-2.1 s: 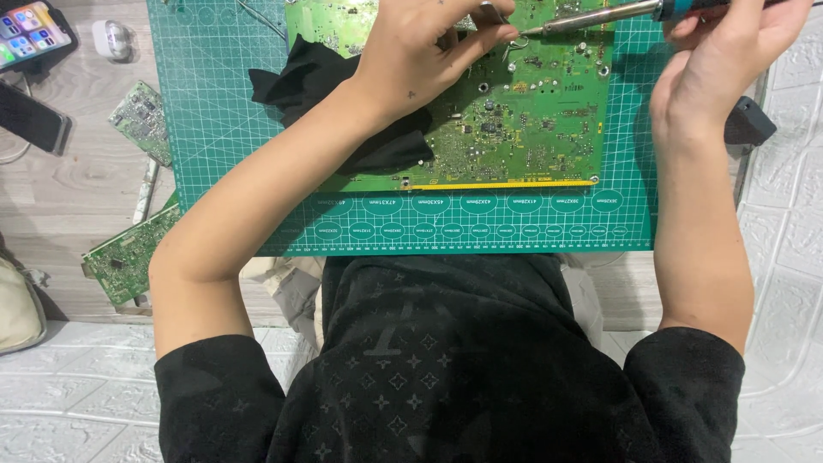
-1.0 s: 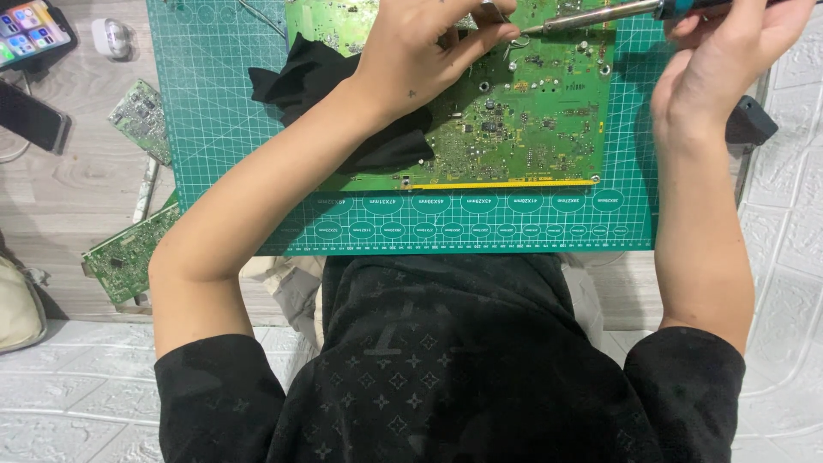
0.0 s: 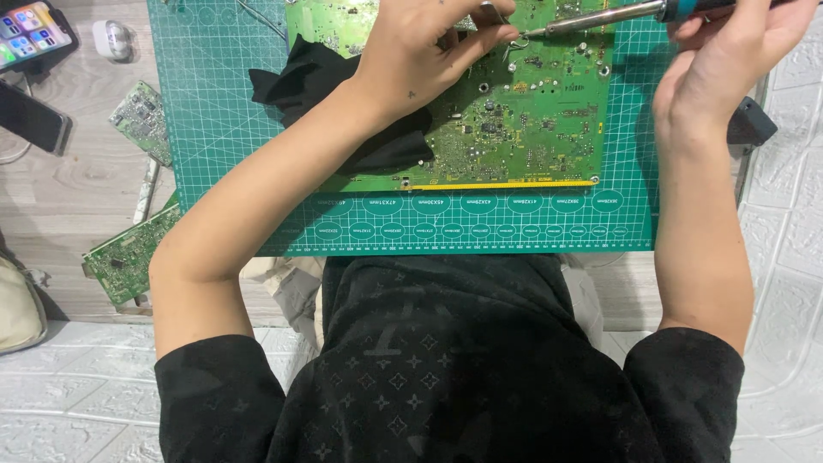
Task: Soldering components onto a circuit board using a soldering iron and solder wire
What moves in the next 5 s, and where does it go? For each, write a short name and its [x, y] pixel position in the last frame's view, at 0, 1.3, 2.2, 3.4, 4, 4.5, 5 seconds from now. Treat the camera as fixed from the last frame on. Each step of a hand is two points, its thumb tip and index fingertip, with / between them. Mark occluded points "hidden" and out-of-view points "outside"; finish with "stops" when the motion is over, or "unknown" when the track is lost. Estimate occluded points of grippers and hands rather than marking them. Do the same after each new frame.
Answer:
teal-handled soldering iron: [676, 8] [687, 13] [692, 102] [645, 115] [651, 117] [653, 116] [679, 103]
thin silver solder wire: [498, 12] outside [472, 78] [497, 79] [498, 79] [498, 78] [466, 64]
left hand: [508, 34]/[500, 14] outside [487, 81]/[477, 69] [495, 85]/[484, 83] [496, 85]/[485, 83] [495, 86]/[485, 82] [489, 76]/[478, 59]
right hand: outside outside [762, 89]/[717, 97] [692, 106]/[656, 109] [698, 108]/[661, 112] [704, 112]/[670, 113] [746, 94]/[705, 100]

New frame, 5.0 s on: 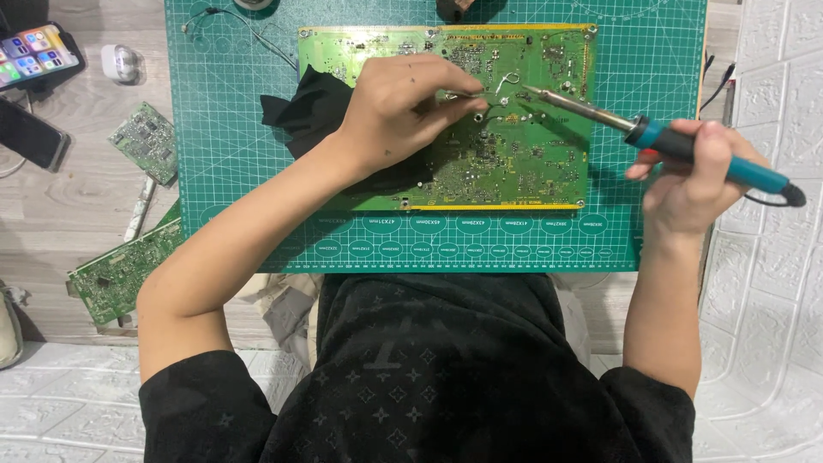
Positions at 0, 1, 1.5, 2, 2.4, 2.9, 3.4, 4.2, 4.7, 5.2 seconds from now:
teal-handled soldering iron: [653, 135] [646, 149] [637, 152] [637, 159] [638, 159] [636, 158] [632, 162] [656, 141] [661, 130] [649, 136]
thin silver solder wire: [463, 95] [476, 122] [474, 123] [475, 122] [477, 120] hidden hidden hidden hidden hidden
left hand: [483, 106]/[474, 91] [484, 132]/[500, 124] [488, 129]/[503, 125] [486, 126]/[500, 124] [486, 127]/[501, 122] [491, 124]/[502, 115] [489, 123]/[501, 116] [489, 121]/[499, 111] [495, 126]/[500, 115] [500, 130]/[504, 121]
right hand: [711, 129]/[676, 133] [696, 145]/[666, 144] [679, 151]/[655, 150] [676, 161]/[657, 155] [679, 162]/[660, 153] [668, 164]/[659, 151] [657, 167]/[656, 154] [709, 136]/[690, 129] [720, 115]/[702, 118] [701, 124]/[680, 122]

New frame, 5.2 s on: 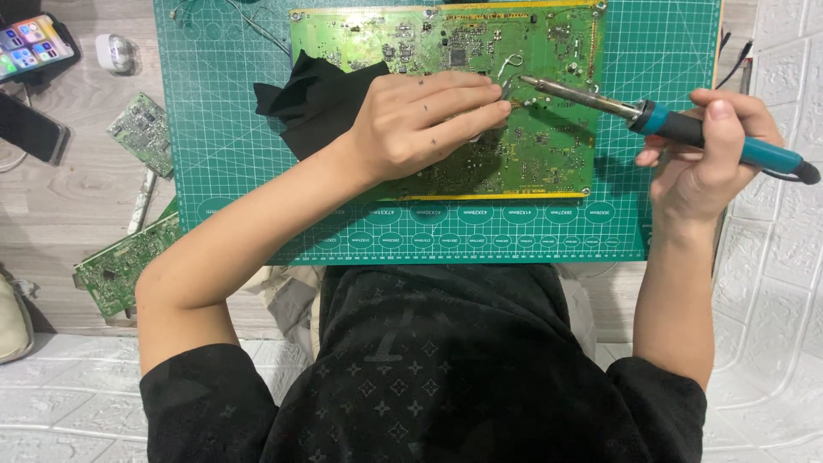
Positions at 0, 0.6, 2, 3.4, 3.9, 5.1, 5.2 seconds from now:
teal-handled soldering iron: [660, 120] [657, 125] [785, 25] [669, 70] [671, 68] [674, 27] [672, 26]
left hand: [500, 117]/[504, 108] [496, 113]/[500, 104] [488, 71]/[489, 53] [513, 93]/[517, 80] [512, 91]/[516, 80] [508, 77]/[510, 70] [508, 76]/[509, 69]
right hand: [716, 106]/[693, 104] [711, 115]/[691, 110] outside/[822, 30] [735, 33]/[717, 52] [747, 34]/[726, 51] outside/[745, 55] outside/[735, 45]

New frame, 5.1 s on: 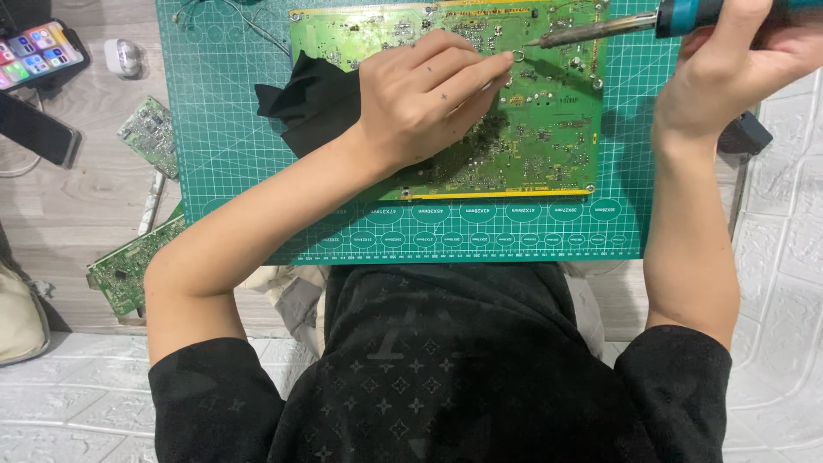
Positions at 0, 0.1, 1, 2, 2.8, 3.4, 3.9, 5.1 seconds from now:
teal-handled soldering iron: [682, 15] [679, 15] [668, 16] [668, 18] [667, 21] [664, 23] stops
right hand: outside/[756, 42] outside/[745, 33] outside/[734, 29] outside/[732, 37] outside/[724, 38] outside/[726, 45] outside/[728, 43] outside/[723, 50]

